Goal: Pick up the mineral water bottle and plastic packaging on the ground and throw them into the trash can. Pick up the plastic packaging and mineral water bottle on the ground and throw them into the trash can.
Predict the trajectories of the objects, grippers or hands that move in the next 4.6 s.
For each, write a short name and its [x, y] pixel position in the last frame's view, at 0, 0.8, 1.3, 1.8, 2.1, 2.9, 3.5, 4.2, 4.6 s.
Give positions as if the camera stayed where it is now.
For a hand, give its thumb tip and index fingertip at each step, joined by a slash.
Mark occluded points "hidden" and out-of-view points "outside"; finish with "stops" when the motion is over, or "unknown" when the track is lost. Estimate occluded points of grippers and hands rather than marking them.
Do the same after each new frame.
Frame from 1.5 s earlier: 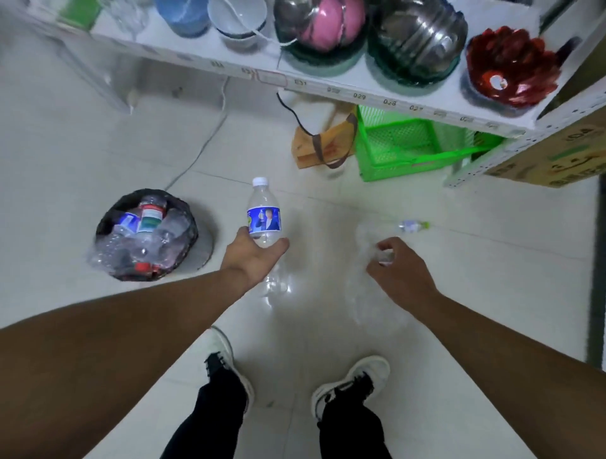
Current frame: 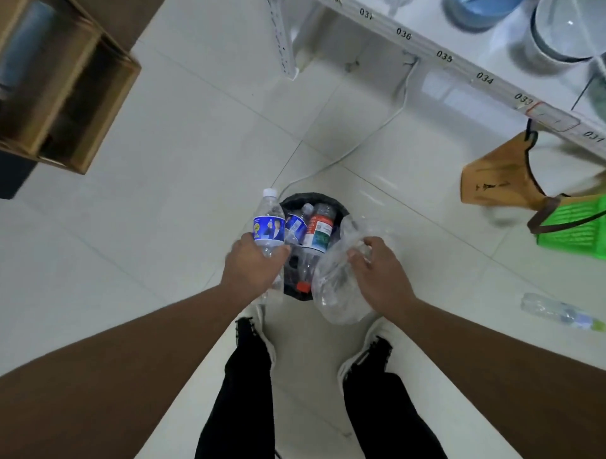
clear water bottle with blue label and white cap: [269, 243] [301, 235] stops
clear crumpled plastic packaging: [352, 268] [373, 234] [394, 202] [394, 202] [394, 202] [394, 202] [394, 202] [394, 202] [405, 190]
left hand: [288, 246]/[264, 247] [272, 220]/[273, 212] [266, 226]/[266, 220] [270, 227]/[267, 220] [285, 225]/[280, 215] [432, 247]/[414, 224] [465, 281]/[449, 246] [447, 263]/[439, 236] [407, 212]/[410, 196]
right hand: [352, 249]/[359, 243] [334, 239]/[341, 225] [351, 258]/[356, 243] [348, 253]/[364, 240] [394, 264]/[407, 255] [546, 354]/[547, 347] [560, 364]/[567, 352] [552, 342]/[571, 320] [546, 307]/[552, 298]

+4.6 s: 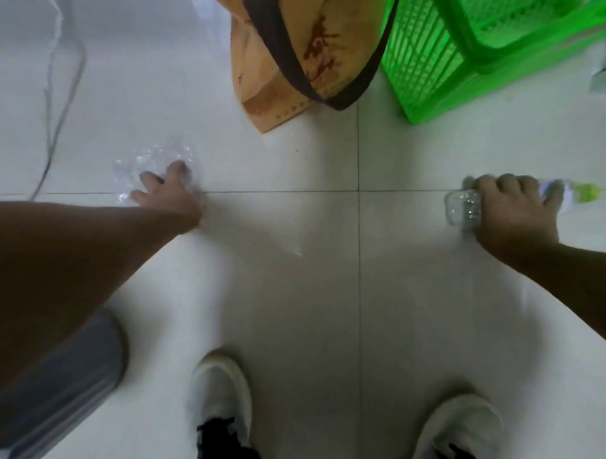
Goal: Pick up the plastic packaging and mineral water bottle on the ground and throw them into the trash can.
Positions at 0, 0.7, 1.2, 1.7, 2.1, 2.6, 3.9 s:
clear crumpled plastic packaging: [156, 170] [147, 229] hidden hidden hidden hidden outside
clear water bottle with green cap: [519, 201] [558, 304] hidden hidden hidden hidden outside
left hand: [193, 201]/[185, 174] outside/[80, 167] unknown
right hand: [483, 215]/[483, 194] [458, 354]/[573, 206] unknown

